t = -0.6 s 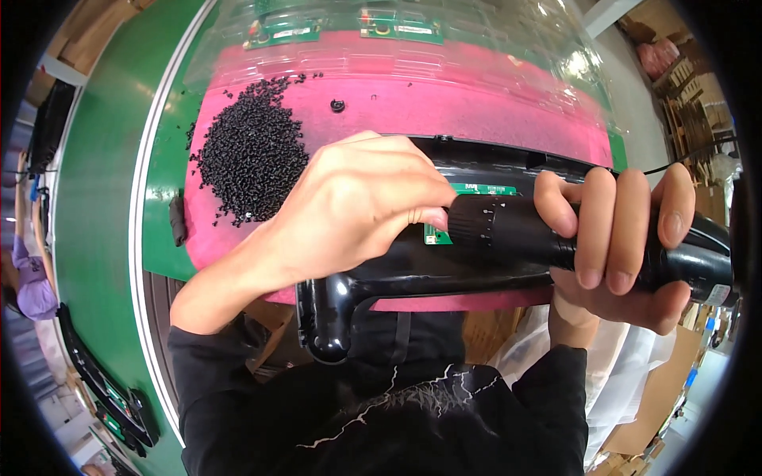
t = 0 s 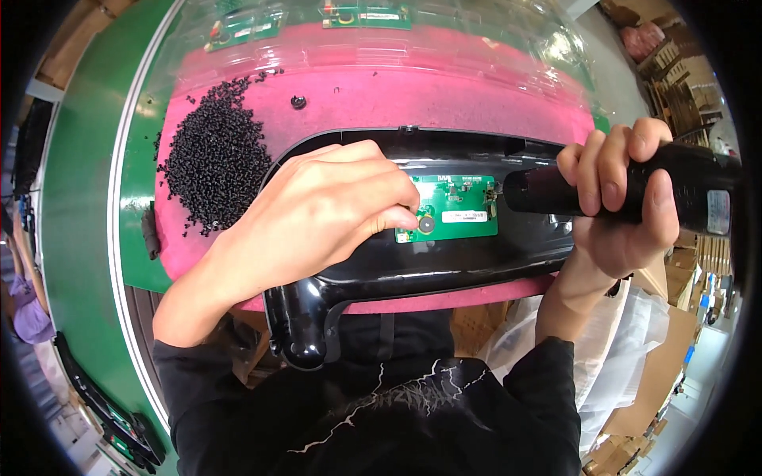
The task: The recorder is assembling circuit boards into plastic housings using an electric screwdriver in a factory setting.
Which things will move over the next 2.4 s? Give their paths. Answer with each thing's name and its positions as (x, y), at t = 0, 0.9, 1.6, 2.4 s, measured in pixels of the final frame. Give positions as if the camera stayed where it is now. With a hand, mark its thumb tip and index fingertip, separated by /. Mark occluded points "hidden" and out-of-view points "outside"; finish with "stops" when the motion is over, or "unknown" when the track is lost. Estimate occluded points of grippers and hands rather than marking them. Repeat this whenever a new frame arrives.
black electric screwdriver: (619, 190) (608, 200) (589, 262) (557, 271)
small black screw: hidden hidden (419, 203) (399, 205)
left hand: (406, 219)/(399, 202) (397, 227)/(391, 213) (383, 198)/(389, 185) (388, 216)/(395, 197)
right hand: (665, 183)/(639, 131) (670, 201)/(636, 152) unknown

